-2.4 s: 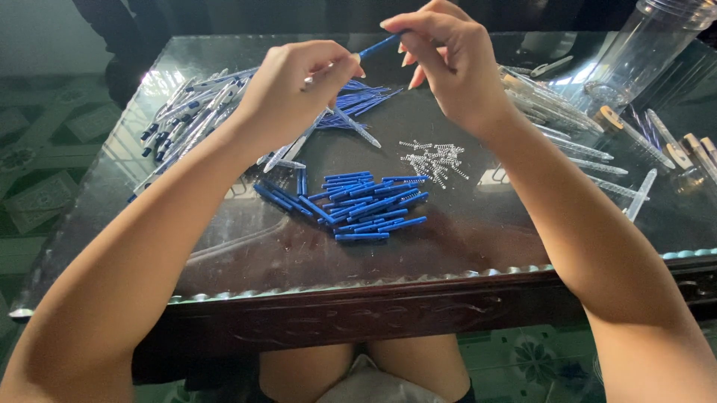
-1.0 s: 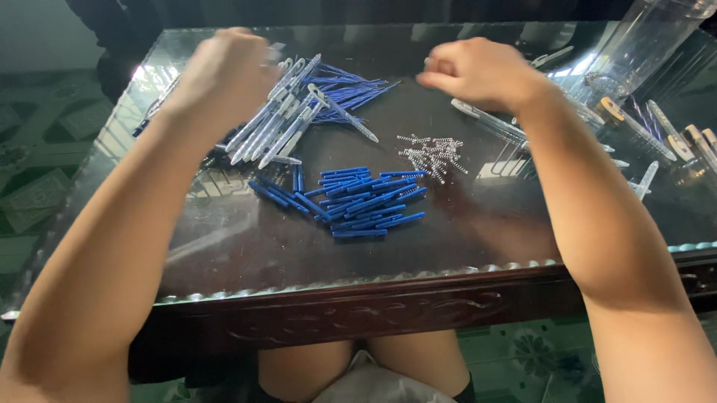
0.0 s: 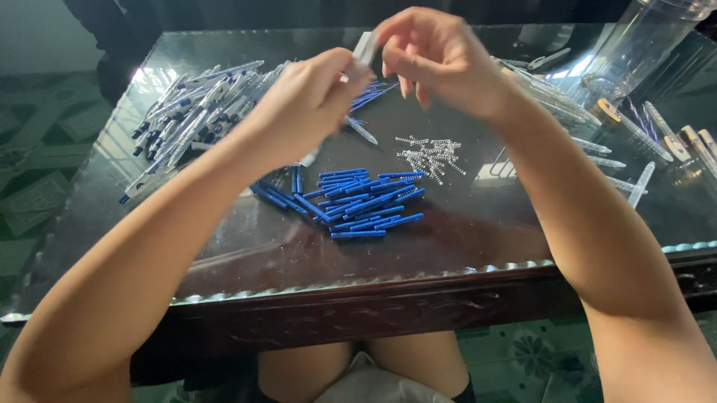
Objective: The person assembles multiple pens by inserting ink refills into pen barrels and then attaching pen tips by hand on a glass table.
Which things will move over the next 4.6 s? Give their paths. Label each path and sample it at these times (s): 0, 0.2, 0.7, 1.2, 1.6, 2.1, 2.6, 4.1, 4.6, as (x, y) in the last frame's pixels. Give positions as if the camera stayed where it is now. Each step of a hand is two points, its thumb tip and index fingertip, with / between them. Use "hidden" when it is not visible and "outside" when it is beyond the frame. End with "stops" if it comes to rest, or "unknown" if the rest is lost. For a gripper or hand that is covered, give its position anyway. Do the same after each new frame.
clear pen barrel: (354, 65) (331, 81) (340, 106) (342, 105) (336, 81) (336, 88) (340, 99) (282, 47) (300, 69)
blue ink refill: hidden hidden hidden hidden hidden (366, 111) (415, 28) (311, 12) (341, 44)
left hand: (369, 76)/(342, 102) (340, 86)/(323, 104) (347, 113)/(341, 115) (355, 105)/(343, 117) (344, 85)/(331, 102) (342, 94)/(329, 105) (343, 103)/(344, 101) (298, 23)/(312, 49) (327, 48)/(332, 77)
right hand: (384, 62)/(375, 56) (399, 143)/(409, 137) (390, 83)/(378, 90) (371, 78)/(360, 58) (382, 114)/(352, 105) (397, 102)/(393, 106) (414, 16)/(416, 15) (338, 168)/(337, 164) (377, 137)/(350, 142)

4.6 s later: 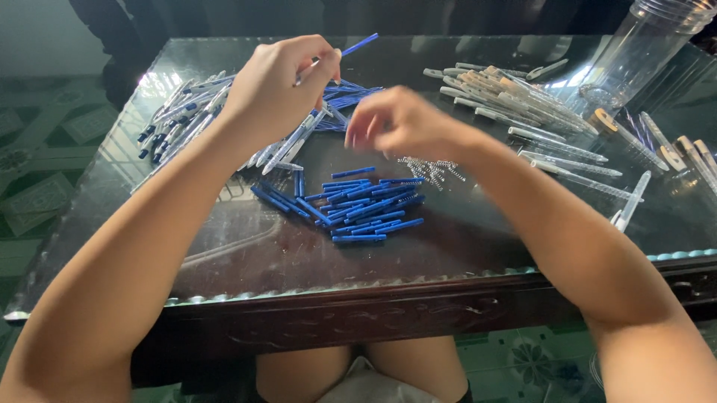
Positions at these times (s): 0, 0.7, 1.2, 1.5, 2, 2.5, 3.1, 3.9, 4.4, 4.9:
clear pen barrel: (305, 76) (319, 82) (319, 81) (322, 83) (330, 72) (333, 77) (260, 71) hidden hidden hidden
blue ink refill: (345, 53) (362, 61) (361, 59) hidden hidden hidden hidden hidden hidden hidden
blue pen plunger tube: hidden (421, 22) (396, 39) (381, 49) (372, 61) hidden hidden hidden hidden hidden
clear pen barrel: (520, 124) hidden hidden hidden hidden hidden (513, 122) (366, 66) (356, 89) (360, 96)
small metal spring: hidden hidden hidden hidden hidden hidden hidden (425, 141) (428, 136) (408, 79)
left hand: (331, 56)/(335, 84) (346, 63)/(344, 93) (344, 63)/(343, 93) (356, 70)/(346, 94) (355, 72)/(356, 65) (355, 90)/(339, 59) (285, 89)/(242, 104) (329, 104)/(355, 91) (336, 105)/(347, 95) (321, 114)/(352, 98)
right hand: (378, 142)/(352, 147) (416, 24)/(418, 20) (392, 40)/(387, 40) (403, 31)/(373, 37) (370, 69)/(363, 59) (374, 70)/(369, 80) (488, 124)/(489, 107) (414, 119)/(403, 114) (432, 138)/(437, 139) (414, 85)/(421, 85)

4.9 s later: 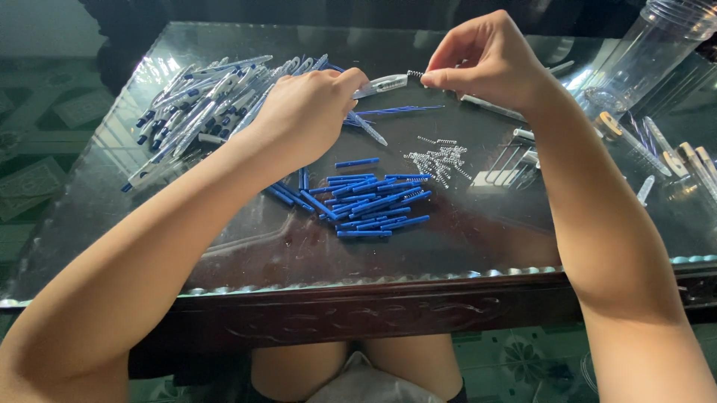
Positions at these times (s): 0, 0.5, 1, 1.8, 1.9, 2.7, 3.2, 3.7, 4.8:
clear pen barrel: (365, 90) (366, 86) (357, 75) (359, 83) (361, 82) (346, 86) (346, 94) (321, 61) (330, 78)
blue ink refill: hidden (393, 110) (389, 113) (443, 12) (441, 13) (404, 35) (397, 42) (342, 15) (370, 60)
blue pen plunger tube: (356, 162) (356, 162) (356, 162) (356, 162) (356, 162) (356, 162) (356, 162) (356, 162) (423, 31)
left hand: (325, 106)/(358, 90) (346, 98)/(360, 90) (343, 91)/(346, 83) (346, 100)/(354, 91) (347, 97)/(355, 89) (376, 55)/(383, 93) (381, 48)/(394, 92) (333, 18)/(353, 33) (356, 65)/(348, 82)
right hand: (422, 80)/(429, 80) (409, 80)/(413, 74) (401, 110)/(401, 113) (442, 8)/(433, 18) (436, 12)/(429, 20) (398, 39)/(388, 41) (394, 48)/(379, 45) (350, 135)/(343, 110) (432, 20)/(420, 25)

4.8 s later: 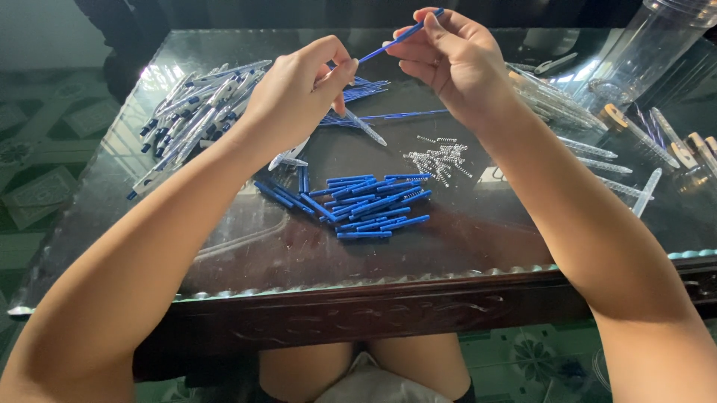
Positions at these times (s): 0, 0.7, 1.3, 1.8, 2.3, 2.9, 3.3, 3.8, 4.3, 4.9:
clear pen barrel: (325, 78) (318, 72) (337, 73) (303, 64) (259, 64) hidden hidden hidden hidden hidden
blue pen plunger tube: (418, 27) (376, 58) (375, 67) hidden hidden hidden hidden hidden hidden hidden
clear pen barrel: hidden hidden hidden hidden (503, 105) (372, 111) (341, 145) (355, 138) (358, 131) (359, 124)
small metal spring: hidden hidden (424, 139) (424, 139) (424, 139) (424, 139) (425, 136) (394, 77) (386, 69) (392, 56)
left hand: (351, 64)/(344, 81) (349, 69)/(332, 64) (348, 79)/(365, 34) (304, 69)/(309, 65) (273, 77)/(238, 93) (385, 73)/(379, 64) (372, 106)/(366, 103) (382, 107)/(373, 102) (383, 100)/(368, 103) (383, 91)/(375, 95)
right hand: (427, 16)/(416, 21) (404, 51)/(393, 54) (382, 65)/(380, 61) (422, 63)/(408, 68) (486, 105)/(491, 101) (378, 103)/(369, 85) (425, 140)/(422, 132) (394, 70)/(387, 68) (394, 64)/(388, 67) (393, 57)/(388, 44)

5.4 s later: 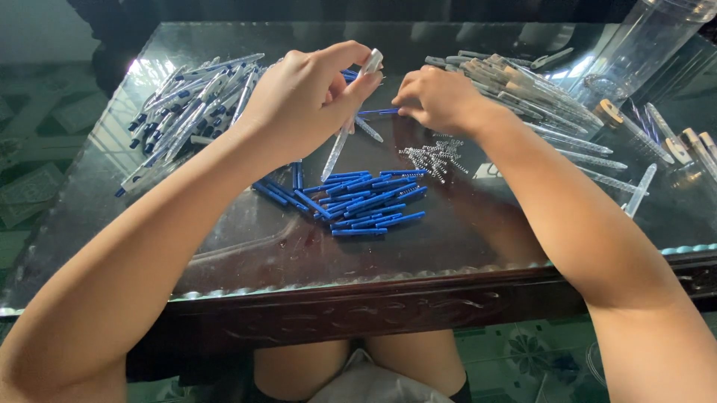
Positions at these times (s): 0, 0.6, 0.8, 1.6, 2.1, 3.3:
clear pen barrel: (351, 116) (349, 129) (351, 126) (321, 114) (261, 29) (317, 82)
blue ink refill: (394, 111) (406, 105) (410, 9) (384, 33) hidden (368, 59)
blue ink refill: (397, 113) (422, 116) stops
blue pen plunger tube: (297, 176) (297, 176) (297, 176) (297, 176) hidden (417, 14)
left hand: (372, 79)/(370, 70) (373, 97)/(371, 80) (374, 96)/(370, 80) (368, 25)/(377, 72) outside (355, 66)/(355, 78)
right hand: (398, 111)/(394, 109) (419, 104)/(418, 104) (430, 39)/(408, 45) (359, 67)/(358, 61) (331, 163)/(295, 180) (429, 2)/outside

